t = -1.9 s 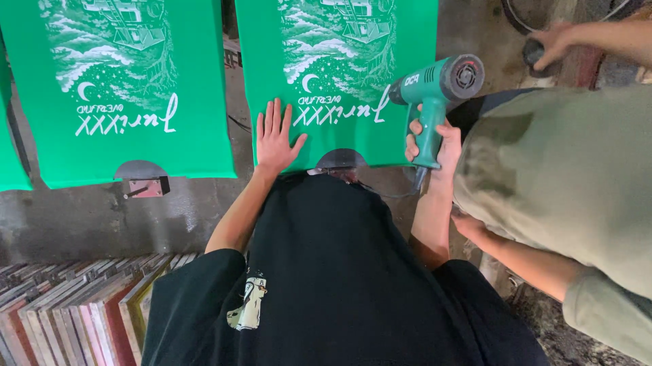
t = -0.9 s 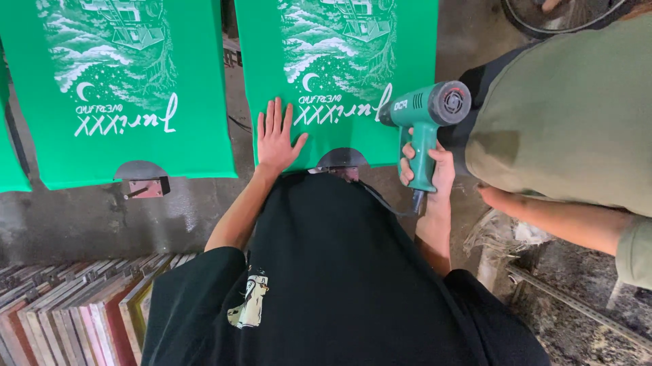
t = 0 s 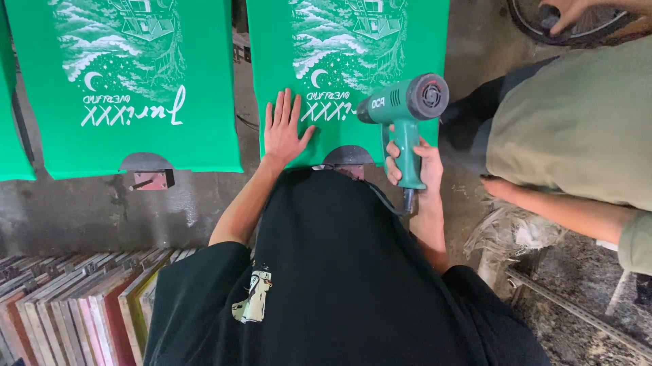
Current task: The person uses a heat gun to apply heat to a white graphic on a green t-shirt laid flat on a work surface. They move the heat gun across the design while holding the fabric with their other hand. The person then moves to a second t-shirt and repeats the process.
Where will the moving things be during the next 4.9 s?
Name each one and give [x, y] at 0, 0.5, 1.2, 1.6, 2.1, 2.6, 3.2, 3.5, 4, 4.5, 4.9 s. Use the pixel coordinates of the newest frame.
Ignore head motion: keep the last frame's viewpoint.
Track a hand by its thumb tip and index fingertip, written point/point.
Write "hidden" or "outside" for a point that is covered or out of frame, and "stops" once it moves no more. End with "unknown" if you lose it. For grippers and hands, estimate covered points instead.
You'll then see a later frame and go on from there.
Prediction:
green heat gun: [403, 109] [393, 102] [382, 87] [388, 86] [365, 85] [359, 74] [359, 52] [364, 53] [356, 80] [354, 58] [352, 68]
left hand: [316, 125]/[299, 95] [316, 125]/[299, 94] [315, 124]/[294, 94] [317, 126]/[295, 94] [320, 129]/[292, 94] [319, 129]/[287, 93] [319, 127]/[290, 92] [320, 127]/[290, 92] [316, 126]/[286, 92] stops
right hand: [416, 149]/[390, 127] [402, 142]/[379, 120] [396, 125]/[371, 107] [395, 124]/[376, 103] [379, 123]/[355, 104] [372, 108]/[348, 92] [368, 86]/[350, 69] [375, 88]/[355, 73] [371, 113]/[348, 98] [359, 93]/[344, 77] [367, 103]/[344, 88]

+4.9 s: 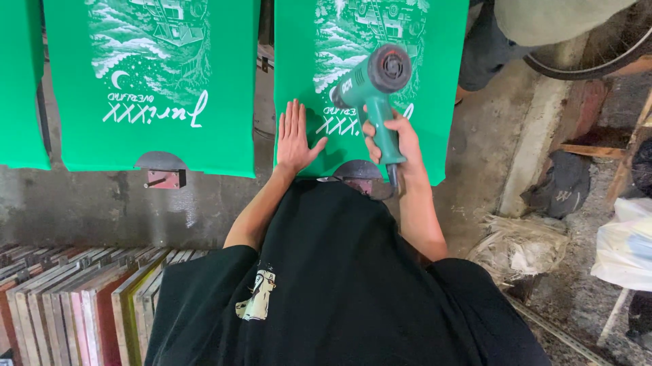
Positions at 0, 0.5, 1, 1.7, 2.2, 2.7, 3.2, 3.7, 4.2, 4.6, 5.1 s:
green heat gun: [374, 89] [367, 89] [378, 79] [353, 63] [368, 67] [378, 55] [393, 53] [395, 73] [403, 93] [423, 94] [421, 73]
left hand: [329, 139]/[302, 105] [325, 136]/[299, 106] [328, 137]/[304, 106] [326, 135]/[302, 105] [327, 134]/[303, 105] [327, 134]/[308, 105] [322, 130]/[309, 105] [319, 129]/[308, 104] [319, 130]/[306, 104] [323, 116]/[309, 90] [327, 111]/[307, 79]
right hand: [385, 123]/[364, 107] [378, 121]/[361, 107] [384, 112]/[368, 97] [365, 94]/[344, 82] [382, 100]/[360, 87] [389, 87]/[368, 72] [404, 84]/[383, 70] [413, 106]/[386, 90] [418, 129]/[391, 111] [432, 130]/[408, 112] [432, 108]/[408, 90]

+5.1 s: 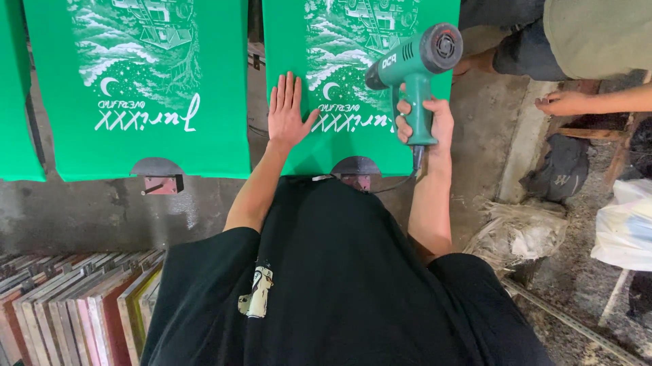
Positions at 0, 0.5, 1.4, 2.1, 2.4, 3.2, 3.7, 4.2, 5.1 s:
green heat gun: [415, 68] [429, 64] [439, 92] [439, 70] [452, 79] [465, 78] [466, 56] [465, 45] [452, 23]
right hand: [427, 104]/[402, 86] [438, 98]/[415, 80] [444, 125]/[422, 108] [442, 98]/[456, 73] [459, 104]/[472, 81] [477, 103]/[486, 81] [475, 80]/[488, 57] [475, 69]/[486, 46] [461, 49]/[471, 23]

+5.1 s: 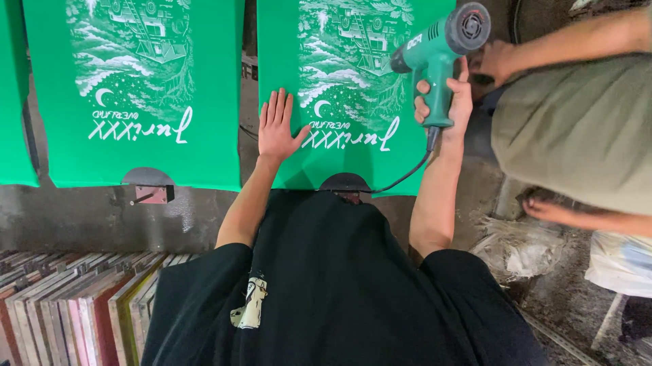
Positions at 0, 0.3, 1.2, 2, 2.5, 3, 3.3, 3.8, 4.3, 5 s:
green heat gun: [439, 53] [441, 53] [425, 49] [394, 55] [411, 65] [440, 66] [457, 55] [456, 43] [449, 35] [463, 18]
left hand: [311, 126]/[290, 95] [310, 126]/[289, 95] [311, 126]/[290, 95] [320, 125]/[310, 96] [327, 124]/[317, 94] [329, 123]/[318, 93] [334, 119]/[325, 88] stops
right hand: [447, 79]/[458, 54] [444, 81]/[459, 55] [432, 76]/[441, 51] [409, 84]/[412, 57] [428, 94]/[432, 66] [453, 94]/[461, 70] [464, 83]/[475, 59] [468, 71]/[475, 52] [460, 63]/[467, 41] [471, 42]/[481, 20]

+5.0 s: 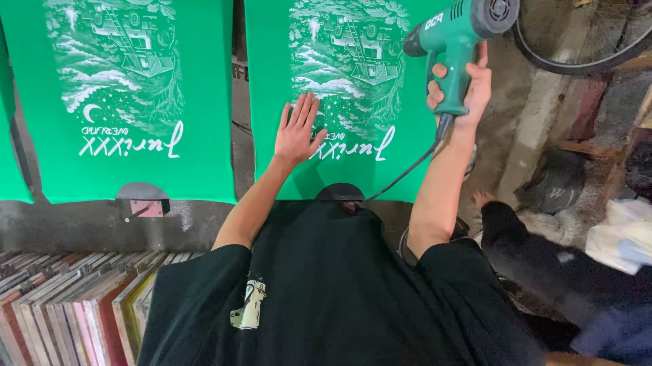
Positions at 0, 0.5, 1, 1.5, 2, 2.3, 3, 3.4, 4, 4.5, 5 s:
green heat gun: [458, 37] [459, 23] [462, 9] outside [455, 8] [456, 20] [431, 39] [433, 28] [412, 20] [390, 15] [378, 33]
right hand: [467, 63]/[477, 39] [468, 47]/[480, 23] [472, 34]/[483, 11] [468, 22]/outside [464, 36]/[477, 9] [461, 55]/[475, 27] [448, 76]/[455, 46] [441, 64]/[451, 31] [423, 54]/[430, 24] [406, 48]/[409, 16] [397, 65]/[396, 31]

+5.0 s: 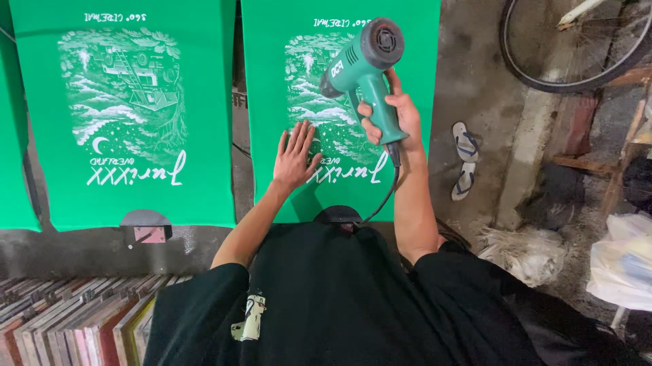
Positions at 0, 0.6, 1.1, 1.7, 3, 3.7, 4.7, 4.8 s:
green heat gun: [366, 69] [344, 63] [339, 59] [367, 69] [445, 48] [438, 34] stops
right hand: [385, 97]/[383, 67] [358, 91]/[362, 57] [353, 87]/[355, 53] [383, 100]/[387, 67] [452, 77]/[467, 52] [448, 61]/[456, 37] [448, 61]/[459, 32] [446, 60]/[458, 32]

